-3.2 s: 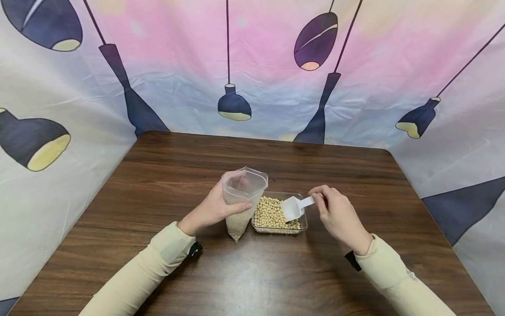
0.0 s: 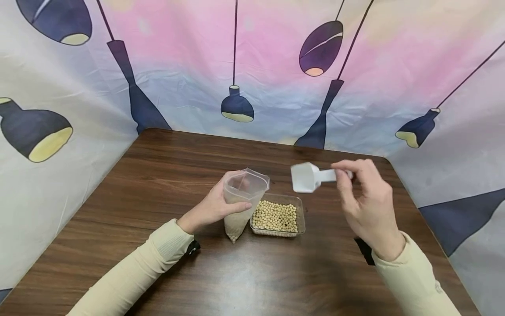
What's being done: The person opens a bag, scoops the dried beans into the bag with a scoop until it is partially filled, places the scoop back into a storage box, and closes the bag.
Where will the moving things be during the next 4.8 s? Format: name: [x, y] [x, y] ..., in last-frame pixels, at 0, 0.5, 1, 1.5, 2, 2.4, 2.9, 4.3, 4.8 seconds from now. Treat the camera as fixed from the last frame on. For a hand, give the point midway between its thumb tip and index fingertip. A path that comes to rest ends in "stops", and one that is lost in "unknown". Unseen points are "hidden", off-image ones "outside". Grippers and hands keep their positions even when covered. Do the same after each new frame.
white plastic scoop: [312, 177] [299, 217] [291, 215] [281, 215] [284, 213] [291, 206] [300, 174] [296, 203] [287, 207]
right hand: [326, 171] [298, 206] [303, 206] [295, 209] [302, 208] [312, 203] [327, 173] [305, 193] [302, 200]

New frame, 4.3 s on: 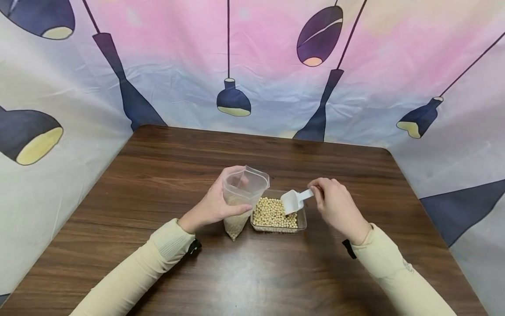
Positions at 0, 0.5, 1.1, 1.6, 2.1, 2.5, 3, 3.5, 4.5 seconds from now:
clear plastic zip bag: [241, 201] [243, 201] [241, 201] [241, 201] [241, 201] [241, 203] [241, 201] [241, 203] [224, 197]
white plastic scoop: [296, 200] [287, 203] [283, 207] [293, 194] [301, 165] [276, 168] [297, 180] [282, 209] [275, 214]
left hand: [241, 188] [244, 188] [241, 188] [241, 187] [241, 187] [240, 187] [239, 185] [243, 205] [201, 191]
right hand: [304, 189] [301, 197] [300, 199] [314, 190] [328, 161] [305, 154] [317, 173] [303, 202] [242, 180]

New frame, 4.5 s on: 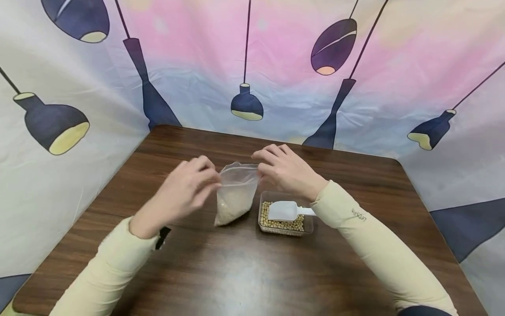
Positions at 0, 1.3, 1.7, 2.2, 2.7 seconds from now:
left hand: [215, 187] [219, 172] [226, 175] [227, 176] [221, 176]
right hand: [253, 180] [250, 178] [233, 177] [229, 178] [244, 180]

